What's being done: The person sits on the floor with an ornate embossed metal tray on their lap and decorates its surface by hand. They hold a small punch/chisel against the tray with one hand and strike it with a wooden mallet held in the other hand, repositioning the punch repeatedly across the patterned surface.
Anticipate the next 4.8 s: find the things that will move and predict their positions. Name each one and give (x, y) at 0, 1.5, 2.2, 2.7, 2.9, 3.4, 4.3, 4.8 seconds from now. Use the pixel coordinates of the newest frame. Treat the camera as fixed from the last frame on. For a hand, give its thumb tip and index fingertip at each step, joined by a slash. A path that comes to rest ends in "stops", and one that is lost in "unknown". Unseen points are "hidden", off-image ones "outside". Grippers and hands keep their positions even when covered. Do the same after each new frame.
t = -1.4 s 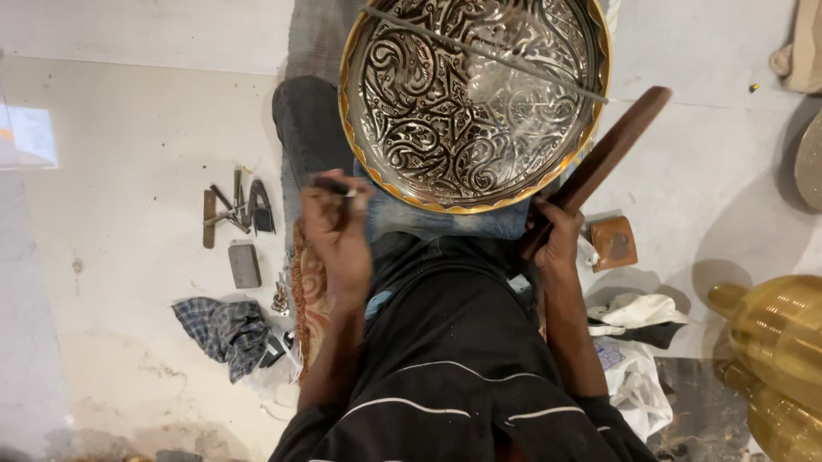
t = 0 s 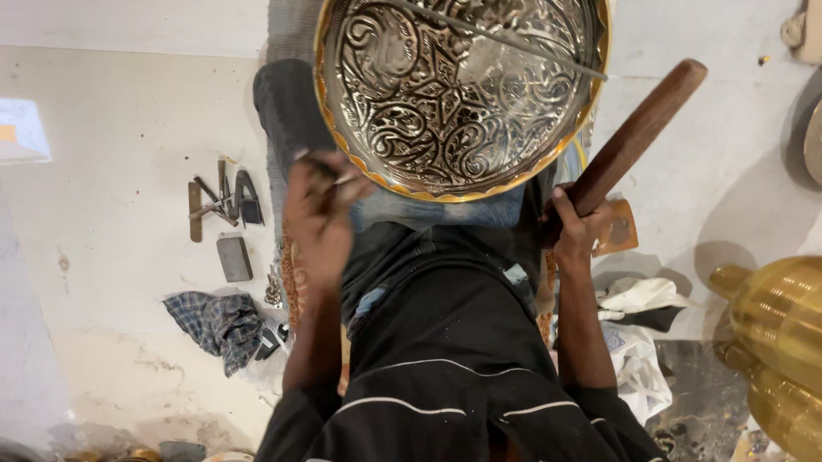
long wooden mallet stick: (629, 145) (542, 143) (541, 131) (520, 147) (540, 134) (512, 149) (567, 125) (506, 153)
small dark metal punch: (324, 168) (481, 156) (488, 157) (477, 162) (489, 159) (475, 168) (488, 164) (472, 169)
left hand: (352, 182)/(341, 172) (467, 179)/(492, 150) (468, 183)/(496, 142) (466, 190)/(495, 148) (460, 185)/(492, 150) (457, 189)/(490, 151) (469, 186)/(495, 148) (459, 185)/(490, 152)
right hand: (556, 183)/(558, 184) (584, 190)/(605, 182) (571, 193)/(589, 182) (574, 195)/(585, 177) (568, 197)/(585, 182) (557, 199)/(574, 186) stops

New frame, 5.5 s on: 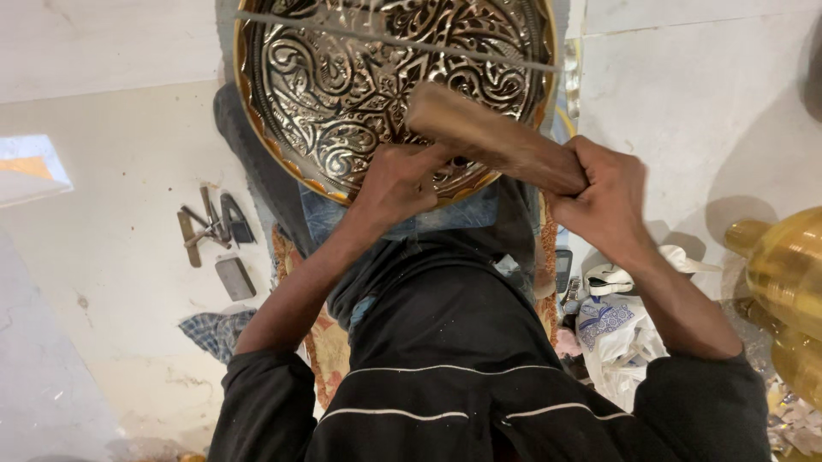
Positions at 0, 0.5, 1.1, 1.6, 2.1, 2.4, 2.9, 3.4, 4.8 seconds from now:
long wooden mallet stick: (501, 142) (554, 118) (546, 136) (581, 141) (534, 141) (505, 157) (505, 148) (552, 161) (508, 175)
small dark metal punch: (453, 162) (461, 158) (460, 159) (460, 162) (460, 162) (446, 169) (455, 165) (458, 167) (437, 178)
left hand: (435, 178)/(466, 140) (432, 178)/(462, 144) (436, 175)/(463, 147) (433, 183)/(465, 143) (441, 183)/(463, 150) (445, 183)/(466, 151) (428, 183)/(461, 151) (429, 177)/(463, 154) (428, 181)/(460, 167)
right hand: (552, 189)/(563, 170) (542, 175)/(555, 166) (552, 174)/(563, 172) (544, 168)/(556, 164) (543, 187)/(554, 180) (548, 190)/(559, 177) (542, 190)/(555, 182) (544, 195)/(551, 183) (539, 204)/(549, 193)

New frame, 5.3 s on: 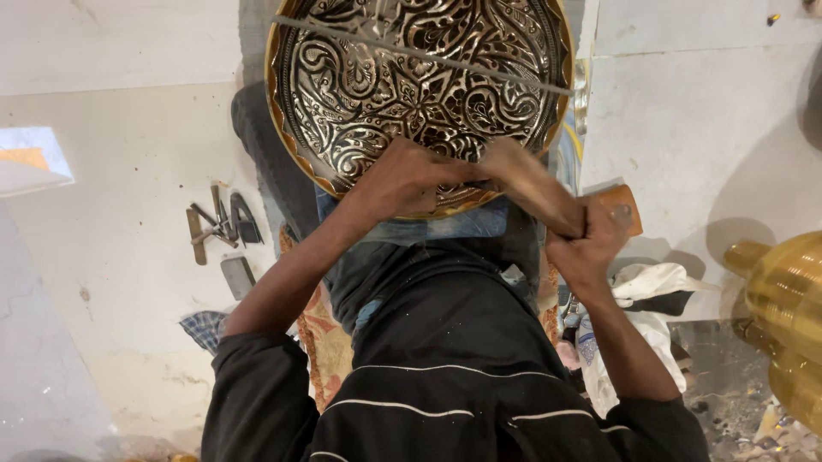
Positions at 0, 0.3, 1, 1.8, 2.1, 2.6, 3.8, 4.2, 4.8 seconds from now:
long wooden mallet stick: (539, 191) (547, 204) (559, 224) (628, 266) (537, 230) (594, 260) (531, 232) (591, 251) (611, 266)
small dark metal punch: (461, 184) (460, 155) (486, 197) (485, 198) (476, 197) (484, 200) stops
left hand: (449, 192)/(488, 170) (451, 179)/(483, 145) (457, 196)/(511, 191) (444, 195)/(506, 192) (449, 198)/(508, 193) (451, 194)/(509, 202) (444, 196)/(507, 203) (453, 194)/(510, 202) (441, 194)/(503, 197)
right hand: (555, 219)/(571, 209) (535, 230)/(549, 224) (531, 247)/(547, 251) (549, 243)/(555, 259) (537, 255)/(550, 260) (532, 252)/(540, 251) (537, 251)/(546, 254) (538, 241)/(548, 245) (535, 242)/(542, 249)

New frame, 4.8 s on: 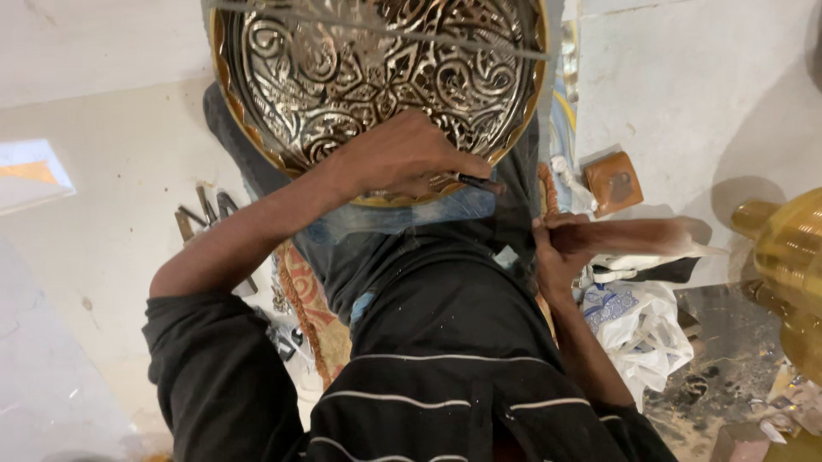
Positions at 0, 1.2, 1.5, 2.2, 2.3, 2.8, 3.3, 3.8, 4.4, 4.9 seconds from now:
long wooden mallet stick: (616, 237) (597, 226) (536, 211) (543, 206) (605, 248) (529, 216) (563, 209) (528, 208) (586, 240) (572, 241)

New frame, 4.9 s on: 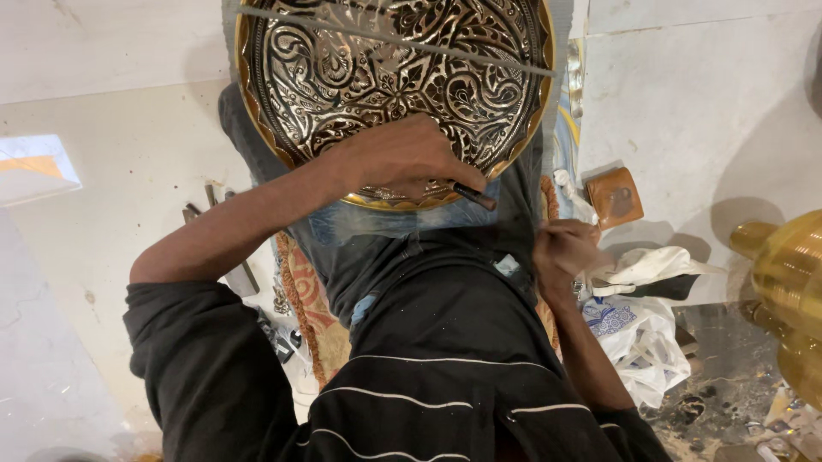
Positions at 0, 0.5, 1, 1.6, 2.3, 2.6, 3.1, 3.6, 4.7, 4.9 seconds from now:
long wooden mallet stick: (575, 253) (561, 164) (605, 114) (628, 81) (592, 119) (590, 140) (574, 144) (561, 158) (564, 182) (578, 178)
small dark metal punch: (466, 193) (215, 154) (248, 193) (356, 135) (421, 93) (457, 96) (467, 110) (494, 136) stops
left hand: (425, 181)/(488, 185) (243, 151)/(209, 138) (265, 197)/(243, 188) (377, 152)/(356, 120) (417, 107)/(421, 73) (423, 111)/(455, 75) (429, 114)/(473, 90) (433, 121)/(496, 116) stops
right hand: (534, 238)/(550, 230) (505, 205)/(515, 193) (538, 155)/(539, 144) (529, 151)/(554, 132) (528, 176)/(547, 166) (525, 188)/(543, 181) (528, 194)/(547, 188) (523, 206)/(543, 204) (539, 208)/(556, 204) (544, 200)/(563, 208)

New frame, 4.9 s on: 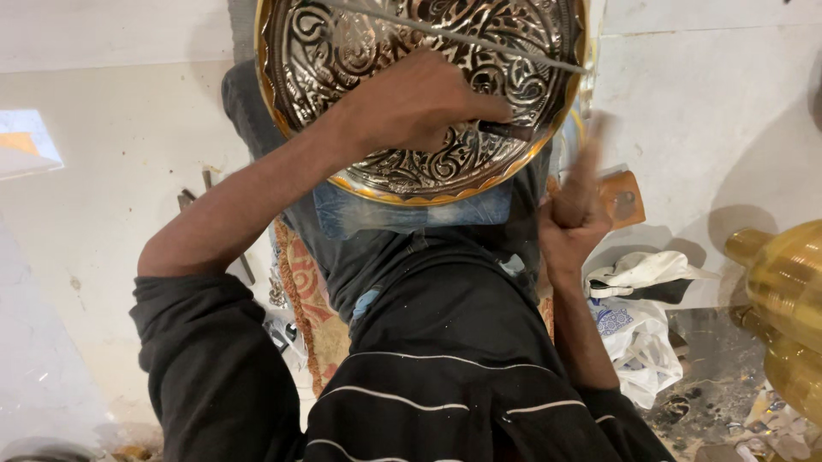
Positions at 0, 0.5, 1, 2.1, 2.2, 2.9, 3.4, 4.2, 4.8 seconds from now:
long wooden mallet stick: (581, 177) (610, 180) (660, 176) (598, 129) (646, 147) (710, 142) (689, 129) (704, 112) (645, 125)
small dark metal punch: (498, 128) (500, 126) (500, 120) (494, 111) (496, 112) (499, 107) (498, 107) (495, 101) (488, 97)
left hand: (441, 117)/(508, 110) (444, 113)/(516, 106) (440, 114)/(509, 101) (443, 114)/(507, 100) (442, 114)/(508, 98) (440, 110)/(508, 97) (441, 112)/(514, 92) (445, 109)/(507, 78) (435, 104)/(496, 74)
right hand: (546, 198)/(564, 206) (552, 196)/(564, 196) (569, 181)/(580, 194) (578, 168)/(602, 186) (587, 180)/(606, 185) (590, 155)/(603, 182) (587, 156)/(604, 161) (604, 150)/(623, 158) (598, 150)/(610, 143)

